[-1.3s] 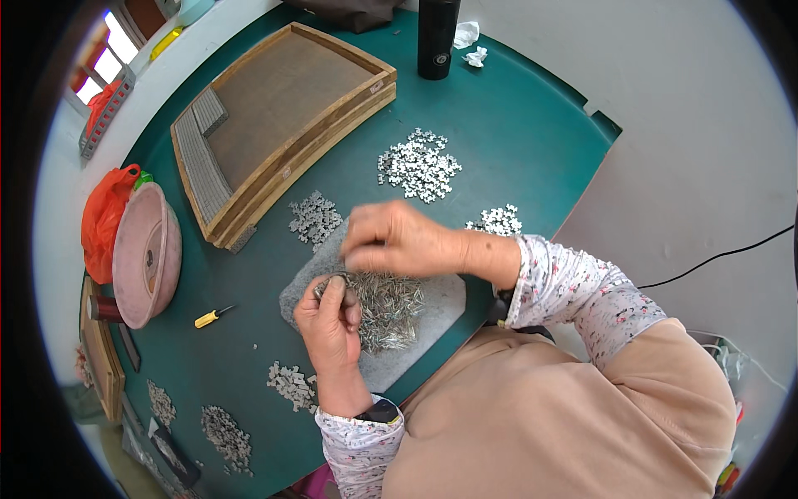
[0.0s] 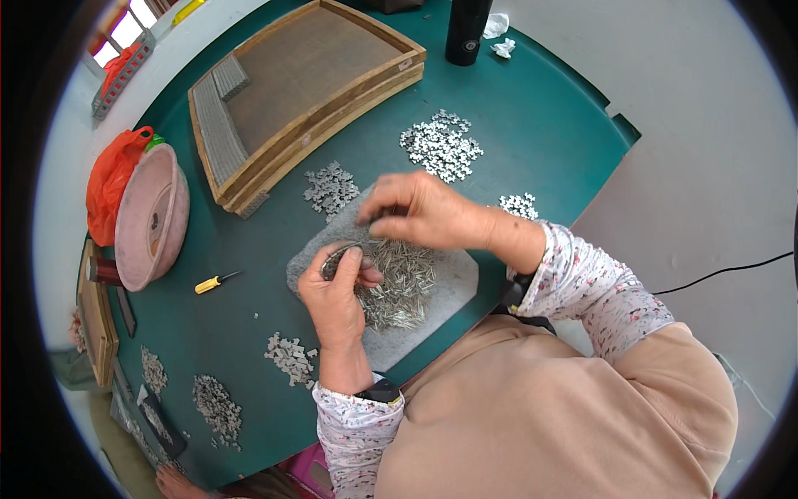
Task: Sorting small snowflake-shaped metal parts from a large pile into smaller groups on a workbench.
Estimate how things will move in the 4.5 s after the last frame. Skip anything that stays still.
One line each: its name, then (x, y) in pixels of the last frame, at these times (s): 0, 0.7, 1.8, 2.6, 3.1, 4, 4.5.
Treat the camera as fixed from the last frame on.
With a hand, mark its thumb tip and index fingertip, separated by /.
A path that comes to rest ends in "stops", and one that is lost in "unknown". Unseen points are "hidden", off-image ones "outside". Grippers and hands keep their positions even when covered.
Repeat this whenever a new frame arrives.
stack of thin dark metal pieces: (337, 258) (343, 253) (358, 256) (334, 252) (341, 247) (252, 217) (231, 225)
left hand: (354, 249)/(356, 245) (357, 247)/(361, 242) (368, 252)/(372, 247) (341, 246)/(343, 236) (326, 246)/(334, 246) (251, 225)/(245, 226) (240, 219)/(236, 229)
right hand: (379, 230)/(368, 218) (398, 222)/(397, 213) (377, 244)/(374, 233) (360, 262)/(351, 242) (353, 255)/(348, 240) (278, 205)/(267, 197) (253, 204)/(258, 192)

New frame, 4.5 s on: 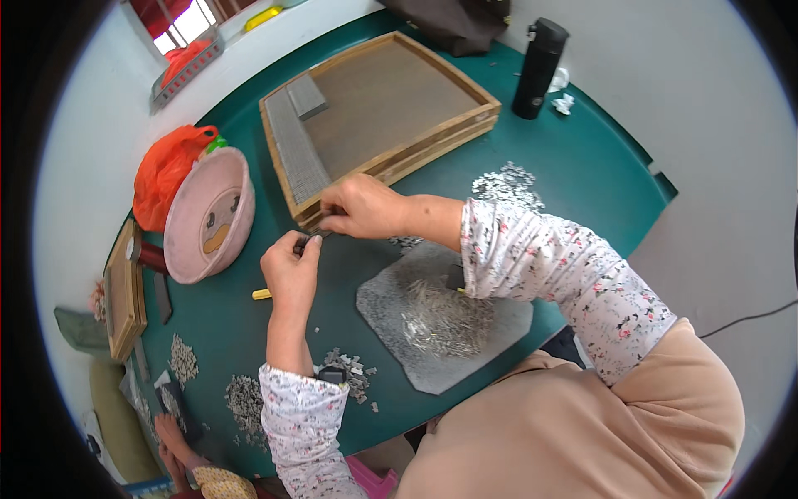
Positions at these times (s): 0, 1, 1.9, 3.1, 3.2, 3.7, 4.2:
stack of thin dark metal pieces: (305, 241) (391, 328) (428, 324) (419, 323) (419, 320) (434, 325) (421, 329)
left hand: (315, 237)/(308, 245) (410, 330)/(405, 329) (443, 330)/(439, 328) (436, 327)/(431, 320) (435, 325)/(430, 318) (449, 330)/(440, 321) (438, 336)/(434, 327)
right hand: (332, 225)/(337, 214) (543, 322)/(545, 316) (570, 377)/(562, 367) (564, 350)/(567, 341) (563, 349)/(566, 340) (578, 363)/(581, 354) (632, 330)/(644, 321)

